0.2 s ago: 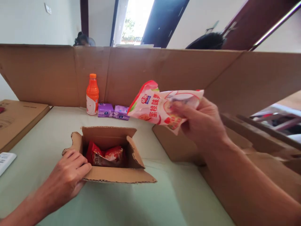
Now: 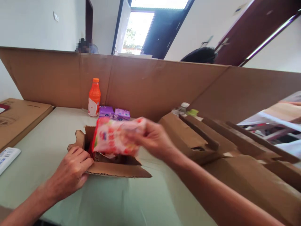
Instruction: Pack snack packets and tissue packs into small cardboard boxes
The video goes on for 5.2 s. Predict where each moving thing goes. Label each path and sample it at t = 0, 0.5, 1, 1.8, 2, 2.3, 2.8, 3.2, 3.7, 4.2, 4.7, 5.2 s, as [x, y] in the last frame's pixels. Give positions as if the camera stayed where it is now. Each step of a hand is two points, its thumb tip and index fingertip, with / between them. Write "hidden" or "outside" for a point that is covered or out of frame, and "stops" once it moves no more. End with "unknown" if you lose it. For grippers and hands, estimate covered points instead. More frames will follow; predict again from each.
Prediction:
small cardboard box with notched flap: [111, 158] [109, 152] [108, 152] [106, 154] [106, 153] [107, 157] [101, 152] [199, 199] [207, 184] stops
pink peach snack packet: [118, 136] [100, 155] [107, 157] hidden hidden hidden hidden hidden hidden hidden hidden hidden
left hand: [85, 166]/[93, 167] [84, 166]/[92, 167] [82, 165]/[92, 164] [90, 153]/[86, 136] [92, 150]/[87, 131] [92, 152]/[99, 144] [92, 149]/[96, 137] [101, 164]/[103, 156] [100, 170]/[104, 164] [99, 173]/[104, 167] [96, 172]/[101, 167] [96, 171]/[100, 167]
right hand: [127, 136]/[127, 133] [112, 160]/[110, 163] [116, 151]/[113, 154] [135, 153]/[135, 135] [128, 145]/[129, 126] [125, 167]/[121, 145] [128, 169]/[118, 141] [234, 221]/[249, 202] [237, 209]/[275, 199] [123, 191]/[122, 174] stops

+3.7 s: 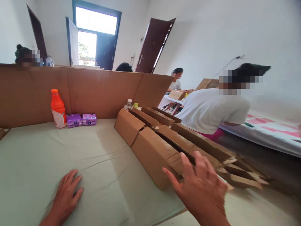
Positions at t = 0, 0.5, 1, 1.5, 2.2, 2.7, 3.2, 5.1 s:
left hand: [79, 186]/[82, 178] [79, 191]/[82, 181] [75, 191]/[79, 183] [74, 190]/[78, 183] [75, 185]/[77, 180] [75, 186]/[78, 181] [75, 188]/[79, 182] [76, 134]/[72, 129]
right hand: [167, 167]/[176, 151] [104, 197]/[101, 180] [105, 196]/[101, 182] [105, 197]/[101, 182] [103, 196]/[101, 180] [105, 194]/[101, 181] [105, 196]/[101, 182] [96, 125]/[96, 122]

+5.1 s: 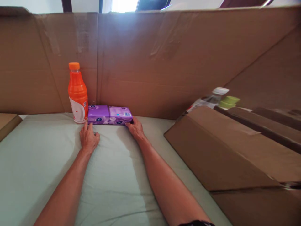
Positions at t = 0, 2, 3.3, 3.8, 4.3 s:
small cardboard box with notched flap: [256, 208] [266, 223] outside outside outside
red snack packet: hidden [259, 188] [97, 125] stops
pink peach snack packet: hidden hidden hidden [144, 175] [97, 139]
left hand: [95, 133]/[91, 123] outside unknown

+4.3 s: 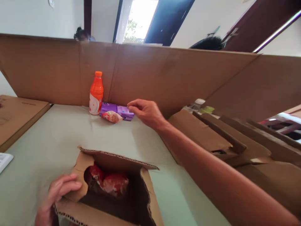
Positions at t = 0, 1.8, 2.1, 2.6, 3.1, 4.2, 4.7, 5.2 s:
small cardboard box with notched flap: [112, 191] [110, 184] [110, 182] [135, 186] [175, 195] [35, 117] [25, 97] hidden
left hand: [74, 204]/[77, 185] [71, 203]/[58, 171] [74, 203]/[62, 156] [103, 187]/[91, 156] [125, 187]/[117, 161] [44, 138]/[6, 124] [27, 108]/[4, 103] unknown
right hand: [129, 107]/[126, 108] [129, 127]/[126, 127] [147, 216]/[134, 171] [168, 218]/[153, 170] outside/[198, 181] [149, 180]/[147, 161] unknown

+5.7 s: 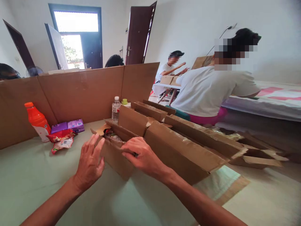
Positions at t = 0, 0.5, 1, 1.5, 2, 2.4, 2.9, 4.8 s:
small cardboard box with torn flap: [118, 149] [118, 158] [118, 165] [104, 157] [114, 154] [115, 150] [123, 126] [122, 128]
clear and red rice cracker bag: [111, 134] [111, 146] [86, 121] [61, 126] [61, 122] stops
left hand: [99, 156]/[104, 141] [96, 166]/[104, 164] [100, 168]/[104, 167] [104, 169]/[106, 168] [89, 160]/[89, 149] [101, 147]/[94, 137] [120, 141]/[116, 135] [87, 173]/[86, 170]
right hand: [123, 151]/[120, 153] [121, 156]/[120, 155] [92, 120]/[101, 127] [65, 115]/[65, 116] [138, 129]/[134, 125] [132, 179]/[140, 149] [129, 149]/[135, 137] [115, 159]/[112, 164]

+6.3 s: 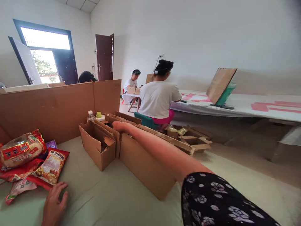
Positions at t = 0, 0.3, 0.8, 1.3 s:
beige, white and red snack pouch: hidden hidden [107, 120] [80, 119]
left hand: [64, 192]/[66, 189] [67, 193]/[70, 191] [67, 193]/[71, 191] [74, 194]/[72, 192]
right hand: [109, 130]/[110, 128] [108, 133]/[109, 129] [107, 122]/[110, 119] [80, 110]/[83, 112]

